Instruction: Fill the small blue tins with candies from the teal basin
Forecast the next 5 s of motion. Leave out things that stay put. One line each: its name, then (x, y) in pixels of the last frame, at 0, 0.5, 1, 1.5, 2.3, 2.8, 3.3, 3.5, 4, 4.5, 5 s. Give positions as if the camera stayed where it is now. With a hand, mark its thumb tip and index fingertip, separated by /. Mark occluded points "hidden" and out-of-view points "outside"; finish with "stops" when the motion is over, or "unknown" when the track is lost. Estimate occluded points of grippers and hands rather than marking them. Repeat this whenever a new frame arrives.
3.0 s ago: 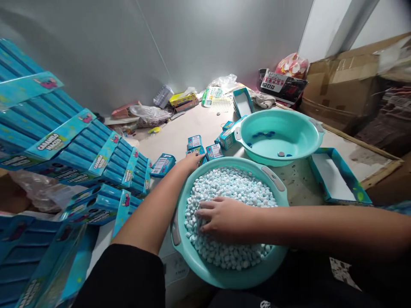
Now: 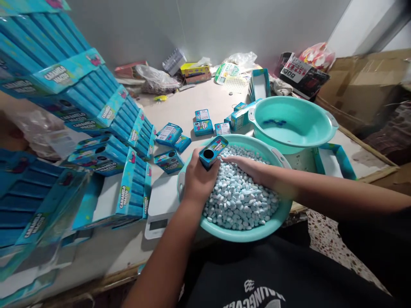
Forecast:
small blue candy tin: (213, 152) (213, 150) (211, 151) (219, 156) (220, 157) stops
handful of pale blue candies: hidden hidden (238, 159) (238, 130) (227, 127) (228, 128) (229, 133) (228, 134) (226, 137) hidden hidden
left hand: (219, 159)/(209, 150) (220, 157)/(211, 153) (218, 158)/(211, 156) (224, 162)/(220, 156) (226, 163)/(222, 159) stops

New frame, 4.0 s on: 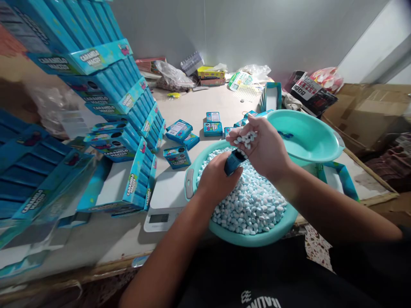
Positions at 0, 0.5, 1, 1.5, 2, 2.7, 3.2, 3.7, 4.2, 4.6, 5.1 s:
small blue candy tin: (234, 161) (234, 162) (234, 161) (230, 162) (233, 157) (224, 150) (228, 150) (237, 152) (229, 148) (233, 151) (235, 157)
handful of pale blue candies: hidden hidden hidden hidden hidden hidden hidden hidden hidden (262, 149) (257, 124)
left hand: (238, 166)/(237, 162) (239, 167)/(237, 163) (239, 167)/(235, 164) (238, 166)/(233, 163) (238, 166)/(231, 164) (232, 160)/(224, 156) (234, 159)/(229, 155) (237, 159)/(234, 148) (233, 158)/(228, 153) (235, 159)/(232, 154) (238, 163)/(234, 161)
right hand: (249, 110)/(244, 133) (242, 120)/(232, 129) (242, 131)/(233, 133) (237, 151)/(234, 154) (253, 150)/(253, 151) (237, 183)/(234, 158) (236, 173)/(234, 163) unknown

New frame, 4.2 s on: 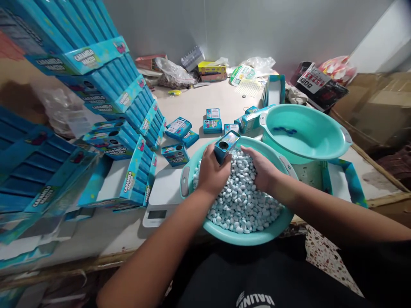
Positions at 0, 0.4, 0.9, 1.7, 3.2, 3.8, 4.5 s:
small blue candy tin: (225, 146) (229, 150) (231, 155) (229, 157) (226, 156) stops
handful of pale blue candies: hidden (258, 148) (252, 121) (239, 132) (237, 127) hidden hidden
left hand: (229, 156)/(224, 151) (231, 158)/(228, 153) (234, 162)/(229, 160) (232, 162)/(232, 157) (234, 159)/(224, 148) (233, 159)/(217, 144) (233, 158)/(218, 144)
right hand: (239, 145)/(229, 156) (255, 121)/(248, 133) (255, 94)/(234, 98) (238, 103)/(231, 113) (236, 111)/(228, 125) (223, 144)/(223, 134) (236, 143)/(232, 148)

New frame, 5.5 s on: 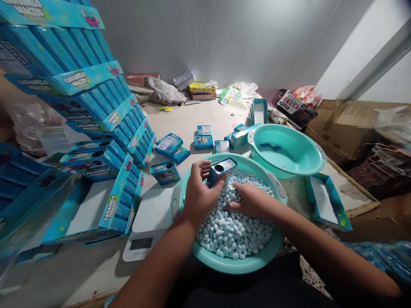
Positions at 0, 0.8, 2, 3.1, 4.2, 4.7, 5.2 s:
small blue candy tin: (220, 172) (217, 174) (217, 176) (215, 177) (213, 178) (214, 177) (214, 175)
handful of pale blue candies: hidden (230, 148) (228, 152) (225, 156) (224, 158) (226, 155) (226, 153)
left hand: (225, 176)/(211, 163) (224, 177)/(212, 165) (225, 178)/(216, 165) (226, 178)/(216, 166) (224, 176)/(218, 167) (223, 176)/(221, 168) (222, 175)/(223, 164)
right hand: (227, 207)/(231, 196) (227, 127)/(227, 132) (226, 134)/(226, 137) (226, 140)/(226, 143) (230, 136)/(229, 142) (233, 136)/(231, 140) (234, 134)/(231, 140)

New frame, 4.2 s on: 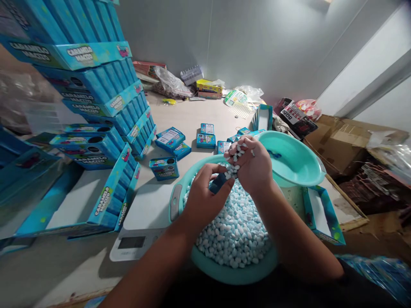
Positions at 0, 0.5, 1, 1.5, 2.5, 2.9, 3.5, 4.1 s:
small blue candy tin: (220, 181) (221, 179) (221, 177) (218, 176) (225, 176) (224, 177) (225, 175) (201, 167)
left hand: (231, 179)/(226, 169) (231, 179)/(228, 170) (229, 178)/(231, 167) (222, 173)/(225, 164) (224, 178)/(219, 162) (226, 178)/(218, 162) (226, 182)/(221, 164) (199, 177)/(186, 156)
right hand: (245, 139)/(242, 145) (247, 139)/(244, 143) (249, 138)/(245, 143) (228, 161)/(228, 164) (235, 160)/(237, 173) (231, 165)/(226, 170) (235, 162)/(238, 171) (221, 166)/(223, 171)

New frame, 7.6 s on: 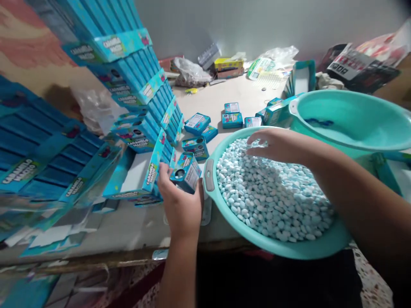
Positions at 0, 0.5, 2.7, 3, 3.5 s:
small blue candy tin: (186, 174) (227, 139) (185, 177) stops
left hand: (199, 179)/(164, 162) (225, 154)/(251, 138) (145, 221)/(144, 220) (146, 210)/(138, 215) (141, 215)/(134, 218)
right hand: (247, 150)/(248, 146) (251, 140)/(260, 147) unknown

